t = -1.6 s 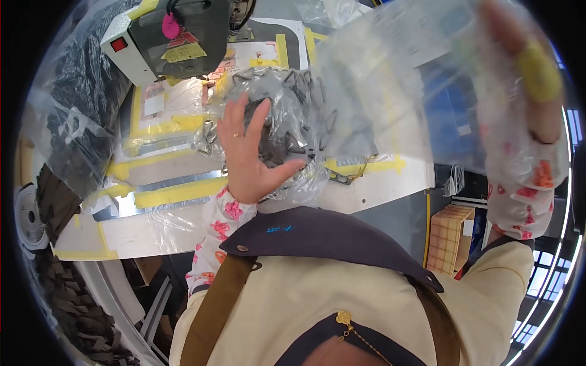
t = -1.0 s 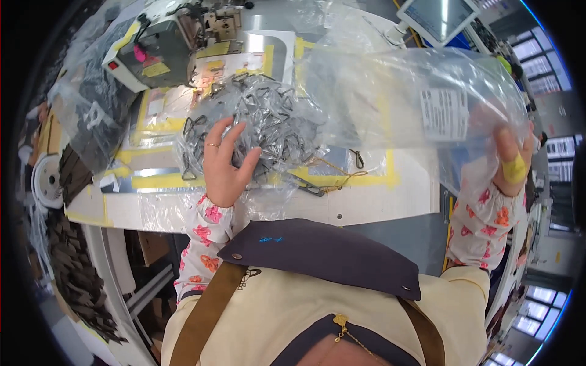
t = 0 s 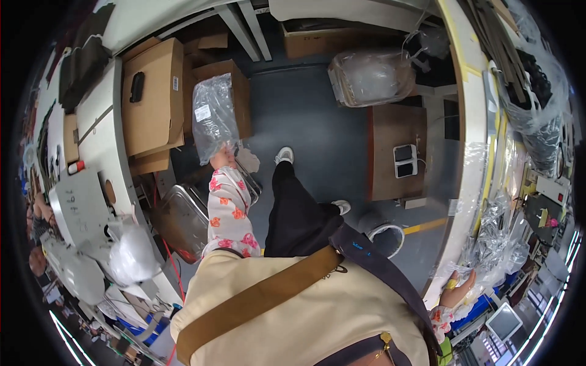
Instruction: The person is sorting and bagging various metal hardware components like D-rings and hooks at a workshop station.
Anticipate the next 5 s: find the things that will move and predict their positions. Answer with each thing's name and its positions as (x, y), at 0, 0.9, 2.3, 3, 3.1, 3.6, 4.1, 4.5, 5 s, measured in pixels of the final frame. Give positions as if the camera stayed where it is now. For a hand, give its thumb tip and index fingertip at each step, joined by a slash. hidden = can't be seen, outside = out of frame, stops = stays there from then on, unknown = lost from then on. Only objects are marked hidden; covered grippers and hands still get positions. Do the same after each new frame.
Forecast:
bunch of small clear plastic bags: hidden hidden hidden (466, 212) (465, 216) (486, 233) (487, 224) (509, 238) (488, 248)
left hand: (223, 144)/(218, 140) (362, 142)/(368, 137) (483, 210)/(496, 203) (483, 209)/(484, 200) (494, 200)/(491, 197) (505, 192)/(507, 186) (494, 208)/(491, 205) (493, 207)/(490, 213) (499, 189)/(499, 190)
right hand: (458, 272)/(472, 268) (424, 275)/(438, 279) (451, 282)/(453, 280) (474, 216)/(470, 216) (473, 216)/(471, 217) (494, 234)/(487, 235) (493, 236)/(487, 239) (507, 249)/(506, 253) (496, 244)/(494, 239)

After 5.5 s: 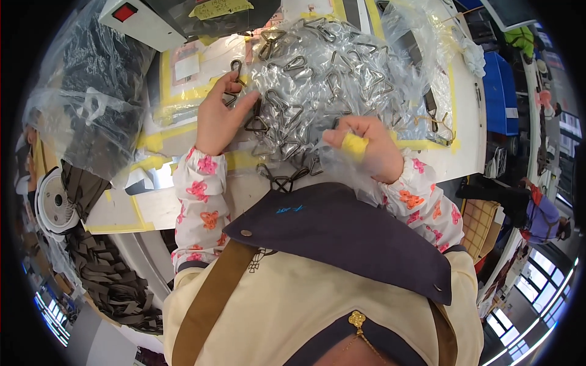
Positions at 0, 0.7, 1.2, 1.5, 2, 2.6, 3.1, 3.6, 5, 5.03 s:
bunch of small clear plastic bags: (348, 165) (311, 174) (306, 157) (332, 167) (334, 77) (369, 183) (400, 149) (420, 108) (364, 199) (364, 199)
metal swivel hook: hidden (289, 67) (294, 107) (300, 105) (303, 116) (238, 80) (307, 55) hidden hidden hidden
clear bag of unwrapped hooks: hidden hidden hidden hidden hidden (424, 51) (424, 51) (423, 37) (425, 44) (425, 44)
left hand: (255, 96)/(247, 84) (271, 100)/(260, 95) (257, 92)/(251, 86) (247, 86)/(260, 73) (284, 78)/(309, 76) (260, 77)/(261, 62) (335, 60)/(326, 53) (412, 44)/(396, 34) (309, 176)/(309, 167) (310, 176)/(310, 167)
right hand: (327, 135)/(346, 146) (304, 153)/(314, 135) (303, 123)/(307, 130) (330, 113)/(339, 122) (357, 92)/(377, 100) (381, 171)/(388, 155) (401, 124)/(419, 117) (426, 69)/(423, 73) (342, 180)/(346, 165) (343, 180)/(346, 166)

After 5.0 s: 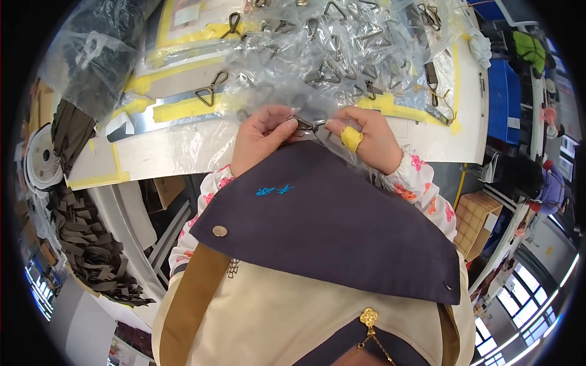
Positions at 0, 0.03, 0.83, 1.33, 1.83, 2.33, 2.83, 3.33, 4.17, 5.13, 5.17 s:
bunch of small clear plastic bags: (353, 156) (353, 156) (346, 143) (392, 173) (351, 136) (364, 110) (320, 155) (316, 171) (302, 131) (303, 167) (304, 167)
metal swivel hook: (309, 127) (312, 127) (321, 132) (285, 129) (252, 134) (216, 142) (181, 151) (192, 121) (425, 23) hidden hidden
clear bag of unwrapped hooks: (430, 20) (430, 20) (430, 20) (430, 20) (430, 20) (430, 20) (430, 20) (430, 20) (446, 22) (429, 18) (429, 18)
left hand: (293, 124)/(295, 116) (294, 124)/(296, 117) (289, 98)/(306, 108) (300, 122)/(299, 113) (278, 131)/(281, 116) (287, 129)/(270, 144) (177, 151)/(187, 136) (201, 120)/(211, 124) (417, 29)/(407, 28) (247, 119)/(235, 101) (246, 119)/(236, 104)
right hand: (330, 130)/(335, 117) (330, 131)/(336, 119) (351, 157)/(360, 155) (390, 143)/(389, 118) (336, 112)/(344, 108) (391, 87)/(396, 97) (313, 119)/(289, 100) (291, 143)/(302, 134) (301, 141)/(308, 133) (295, 147)/(292, 132) (295, 146)/(293, 131)

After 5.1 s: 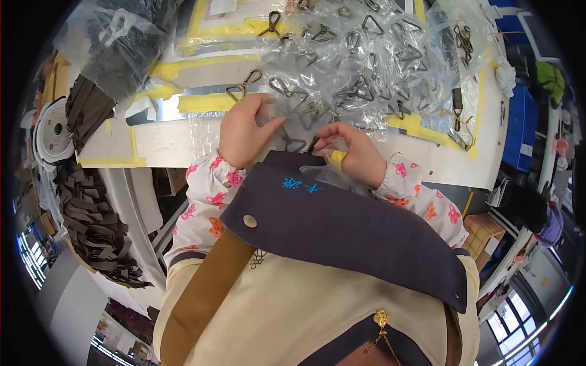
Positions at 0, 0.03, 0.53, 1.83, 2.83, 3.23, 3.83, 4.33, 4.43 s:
bunch of small clear plastic bags: (330, 174) (330, 174) (330, 161) (409, 173) (393, 173) (385, 162) (439, 84) (443, 157) (409, 158)
metal swivel hook: (244, 85) (244, 85) (244, 85) (248, 82) (395, 31) (437, 27) hidden hidden hidden
left hand: (279, 119)/(270, 100) (279, 119)/(269, 103) (289, 135)/(288, 121) (250, 99)/(251, 89) (286, 147)/(285, 141) (448, 43)/(433, 38) (435, 23)/(441, 9) (267, 51)/(261, 31) (273, 93)/(258, 57)
right hand: (324, 153)/(322, 139) (324, 153)/(324, 138) (325, 152)/(329, 132) (424, 139)/(431, 141) (386, 146)/(400, 151) (390, 160)/(400, 158) (452, 48)/(460, 51) (444, 118)/(446, 109) (402, 135)/(400, 119)

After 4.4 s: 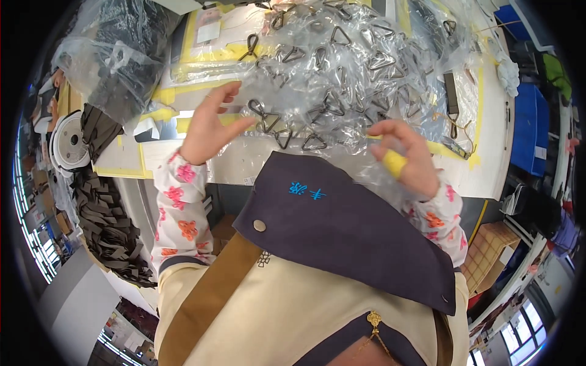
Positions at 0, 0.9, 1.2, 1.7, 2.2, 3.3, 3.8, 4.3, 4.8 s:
bunch of small clear plastic bags: (385, 174) (319, 183) (326, 178) (303, 188) (356, 186) (439, 175) (370, 187) (333, 185) (325, 167)
metal swivel hook: (263, 115) (281, 146) (283, 141) (264, 151) (311, 92) hidden hidden hidden hidden
clear bag of unwrapped hooks: (446, 32) (446, 32) (446, 32) (446, 32) (446, 32) (459, 32) (445, 27) stops
left hand: (250, 116)/(236, 82) (252, 121)/(259, 95) (266, 124)/(272, 114) (259, 116)/(287, 106) (304, 74)/(308, 67) (436, 5)/(441, 9) (241, 100)/(238, 85) (281, 93)/(279, 89) (293, 121)/(297, 94)
right hand: (376, 150)/(375, 133) (299, 143)/(308, 140) (302, 141)/(316, 141) (288, 150)/(308, 160) (354, 143)/(367, 142) (456, 144)/(462, 153) (369, 160)/(374, 156) (316, 144)/(324, 126) (313, 125)/(331, 95)

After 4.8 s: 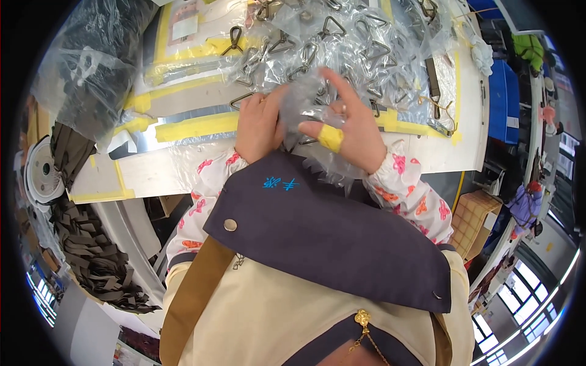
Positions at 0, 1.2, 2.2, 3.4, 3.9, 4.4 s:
bunch of small clear plastic bags: (330, 160) (342, 184) (391, 167) (386, 154) (416, 132) (409, 148)
metal swivel hook: (242, 102) (242, 102) (247, 106) (235, 147) (276, 39) hidden
left hand: (283, 116)/(287, 87) (293, 149)/(313, 125) (260, 120)/(251, 106) (230, 156)/(228, 147) (302, 52)/(290, 49) (399, 17)/(394, 5)
right hand: (315, 118)/(327, 86) (321, 154)/(324, 157) (395, 144)/(406, 147) (387, 138)/(392, 127) (421, 116)/(417, 98) (407, 135)/(418, 135)

